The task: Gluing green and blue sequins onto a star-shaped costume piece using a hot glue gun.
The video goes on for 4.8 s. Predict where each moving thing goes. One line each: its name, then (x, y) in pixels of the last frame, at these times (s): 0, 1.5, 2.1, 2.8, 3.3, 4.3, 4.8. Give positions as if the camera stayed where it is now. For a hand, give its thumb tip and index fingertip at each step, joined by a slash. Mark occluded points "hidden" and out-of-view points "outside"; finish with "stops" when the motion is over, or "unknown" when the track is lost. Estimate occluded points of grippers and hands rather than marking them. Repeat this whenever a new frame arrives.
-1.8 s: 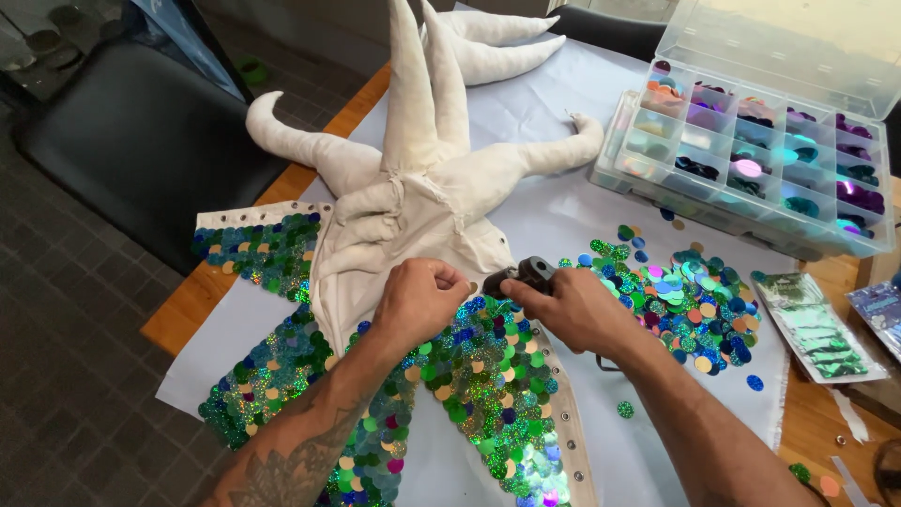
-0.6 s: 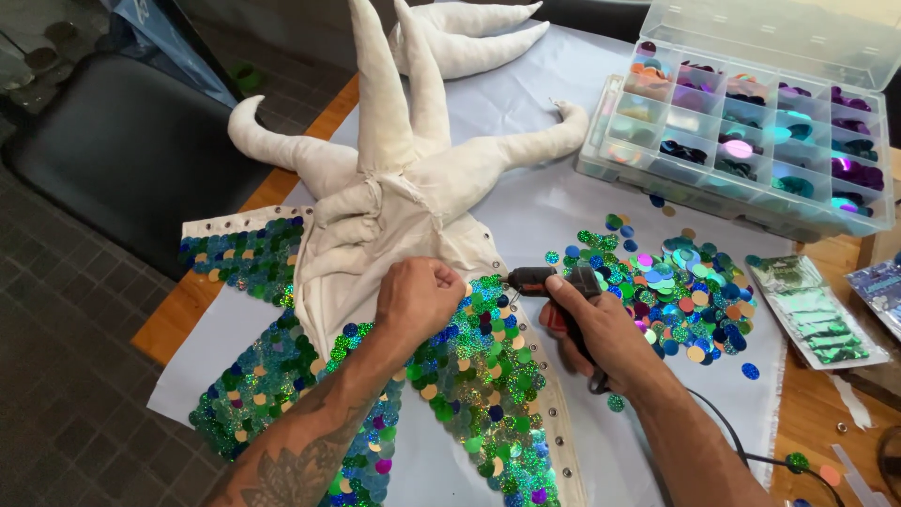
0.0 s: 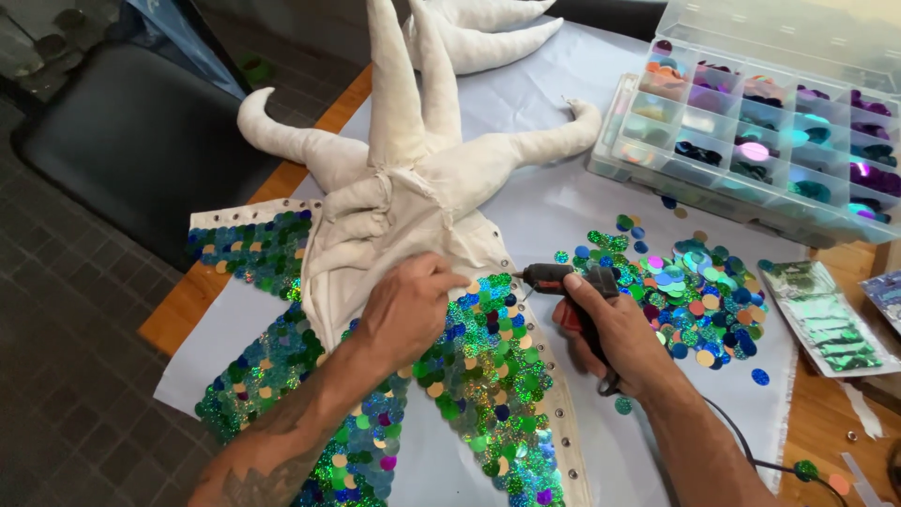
black hot glue gun: (577, 284) (816, 264) (785, 261) (763, 259) (713, 267) (506, 275) (504, 274)
green sequin: hidden hidden (609, 288) (614, 282) (575, 271) (435, 297) (442, 291)
left hand: (443, 290)/(468, 284) (614, 312)/(630, 302) (598, 287)/(607, 278) (607, 278)/(606, 273) (567, 267)/(568, 266) (429, 301)/(432, 292) (437, 298)/(433, 292)
right hand: (574, 280)/(565, 322) (852, 258)/(761, 295) (814, 255)/(733, 299) (788, 253)/(715, 298) (724, 260)/(673, 300) (483, 287)/(526, 322) (481, 287)/(536, 322)

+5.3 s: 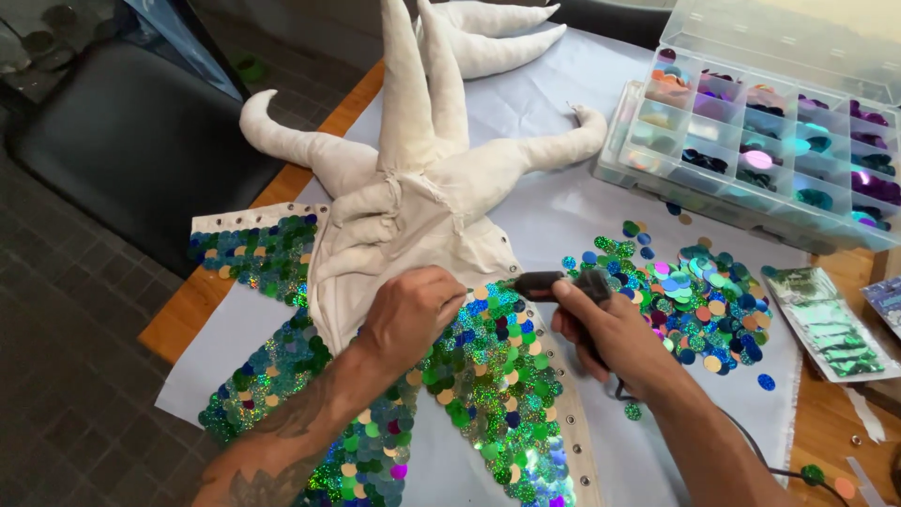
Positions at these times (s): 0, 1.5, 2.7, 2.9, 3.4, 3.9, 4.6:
black hot glue gun: (572, 287) (618, 286) (854, 297) (856, 299) (884, 310) (870, 313) (807, 300)
teal sequin: hidden hidden hidden hidden hidden (628, 321) (612, 305)
left hand: (463, 302)/(461, 296) (439, 316)/(470, 304) (586, 329)/(593, 324) (581, 324)/(587, 321) (611, 358)/(625, 348) (619, 327)/(625, 321) (606, 320)/(607, 298)
right hand: (561, 288)/(567, 335) (632, 280)/(603, 321) outside/(805, 331) outside/(806, 340) outside/(830, 358) outside/(811, 364) (841, 300)/(758, 349)

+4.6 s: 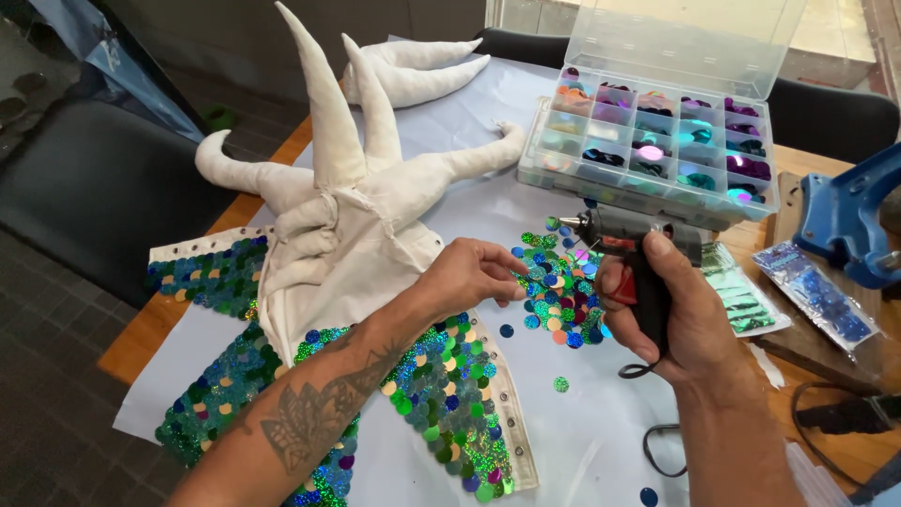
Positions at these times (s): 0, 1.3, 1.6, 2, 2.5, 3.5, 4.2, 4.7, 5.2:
black hot glue gun: (641, 241) (441, 267) (437, 267) (429, 275) (430, 276) (497, 278) (509, 285) (574, 290) (633, 343)
teal sequin: (525, 280) (359, 295) (350, 298) (354, 302) (362, 297) (394, 299) stops
left hand: (519, 294)/(522, 276) (341, 299)/(352, 302) (336, 300)/(345, 301) (346, 309)/(352, 305) (358, 302)/(362, 292) (390, 296)/(387, 299) (392, 299)/(386, 301) (367, 312)/(388, 304) (369, 320)/(396, 301)
right hand: (662, 236)/(613, 288) (425, 269)/(445, 307) (421, 271)/(444, 311) (410, 285)/(445, 313) (411, 288)/(462, 318) (497, 273)/(490, 314) (510, 279)/(502, 321) (575, 287)/(553, 320) (640, 342)/(603, 360)

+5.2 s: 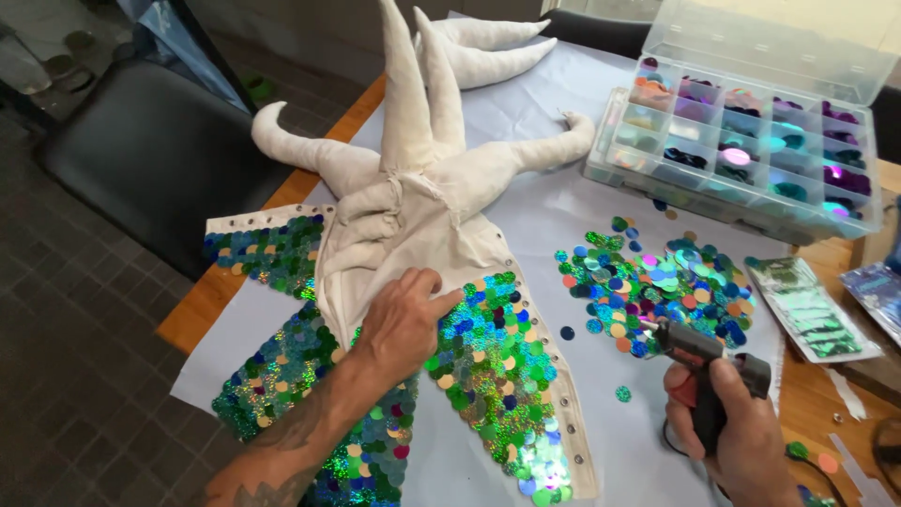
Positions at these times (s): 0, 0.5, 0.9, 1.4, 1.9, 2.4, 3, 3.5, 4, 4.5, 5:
black hot glue gun: (711, 361) (738, 362) (731, 363) (733, 365) (724, 359) (711, 361) (502, 286) (486, 279) (482, 281) (568, 303) (604, 329)
dark blue sequin: (567, 334) (567, 334) (569, 334) (567, 336) hidden hidden (436, 294) (439, 294) (443, 292) (443, 300) hidden
left hand: (432, 311)/(460, 294) (526, 333)/(539, 320) (538, 359)/(572, 344) (576, 352)/(581, 331) (568, 341)/(559, 329) (565, 330)/(565, 316) (429, 294)/(427, 291) (427, 294)/(424, 290) (430, 293)/(427, 291) (435, 295)/(435, 296) (438, 295)/(435, 297)
right hand: (721, 361)/(674, 374) (762, 371)/(705, 380) (752, 368)/(695, 383) (750, 367)/(695, 381) (743, 362)/(692, 385) (724, 365)/(677, 376) (483, 295)/(507, 328) (466, 288)/(506, 325) (462, 292)/(507, 323) (569, 296)/(564, 344) (612, 327)/(593, 367)

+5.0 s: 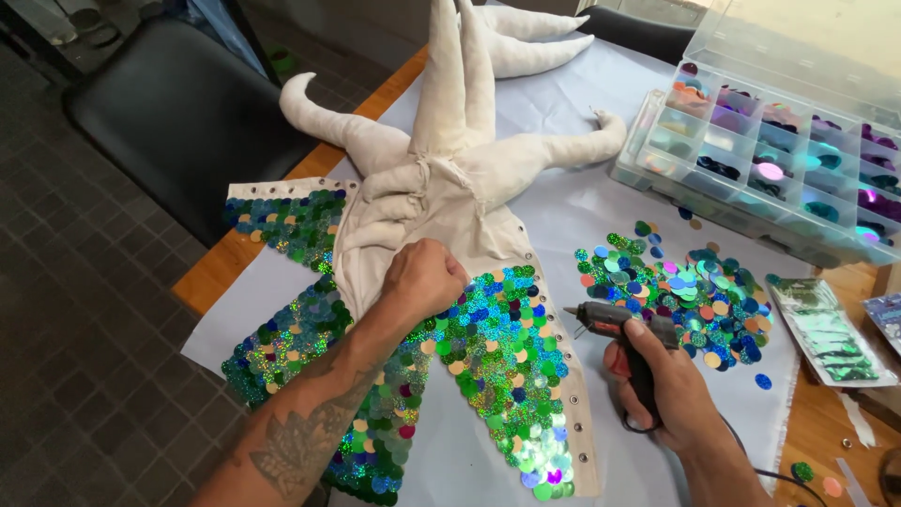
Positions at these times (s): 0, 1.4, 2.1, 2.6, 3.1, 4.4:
black hot glue gun: (629, 327) (714, 353) (814, 390) (780, 386) (596, 324) (511, 270)
glittery green sequin: (634, 397) (634, 397) (640, 404) hidden hidden (453, 282)
left hand: (460, 278)/(457, 280) (439, 300)/(467, 289) (640, 409)/(651, 393) (640, 403)/(646, 395) (460, 296)/(463, 290) (444, 273)/(444, 274)
right hand: (638, 325)/(614, 364) (737, 352)/(686, 379) (846, 396)/(771, 411) (812, 392)/(746, 402) (587, 326)/(583, 357) (496, 272)/(517, 316)

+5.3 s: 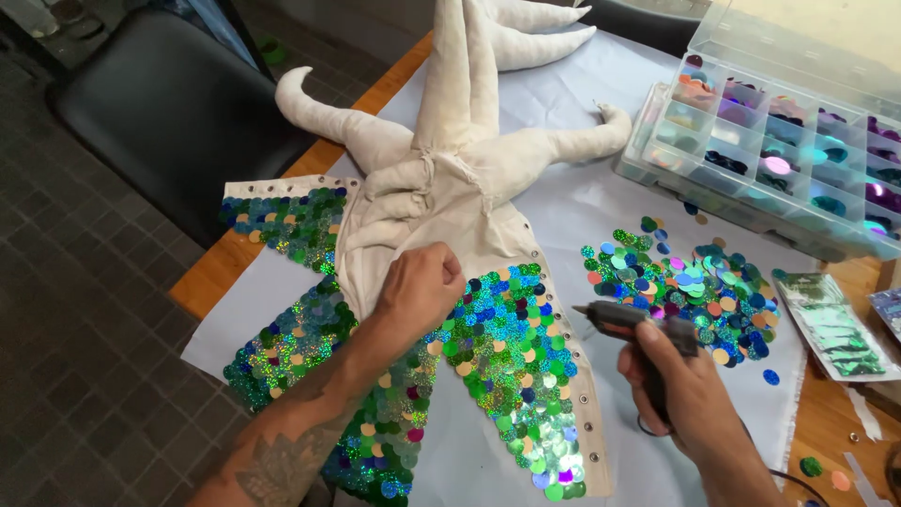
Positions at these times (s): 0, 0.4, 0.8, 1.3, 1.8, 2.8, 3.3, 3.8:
black hot glue gun: (641, 328) (712, 365) (723, 366) (831, 401) (824, 410) (517, 292) (491, 279) (486, 281)
left hand: (458, 278)/(451, 272) (432, 301)/(452, 296) (434, 307)/(457, 298) (581, 337)/(594, 325) (667, 368)/(673, 358) (431, 288)/(429, 281) stops
right hand: (650, 329)/(623, 357) (733, 367)/(683, 391) (750, 374)/(695, 396) (874, 415)/(788, 426) (859, 419)/(779, 432) (504, 304)/(527, 331) (470, 291)/(501, 306) (467, 295)/(516, 317)

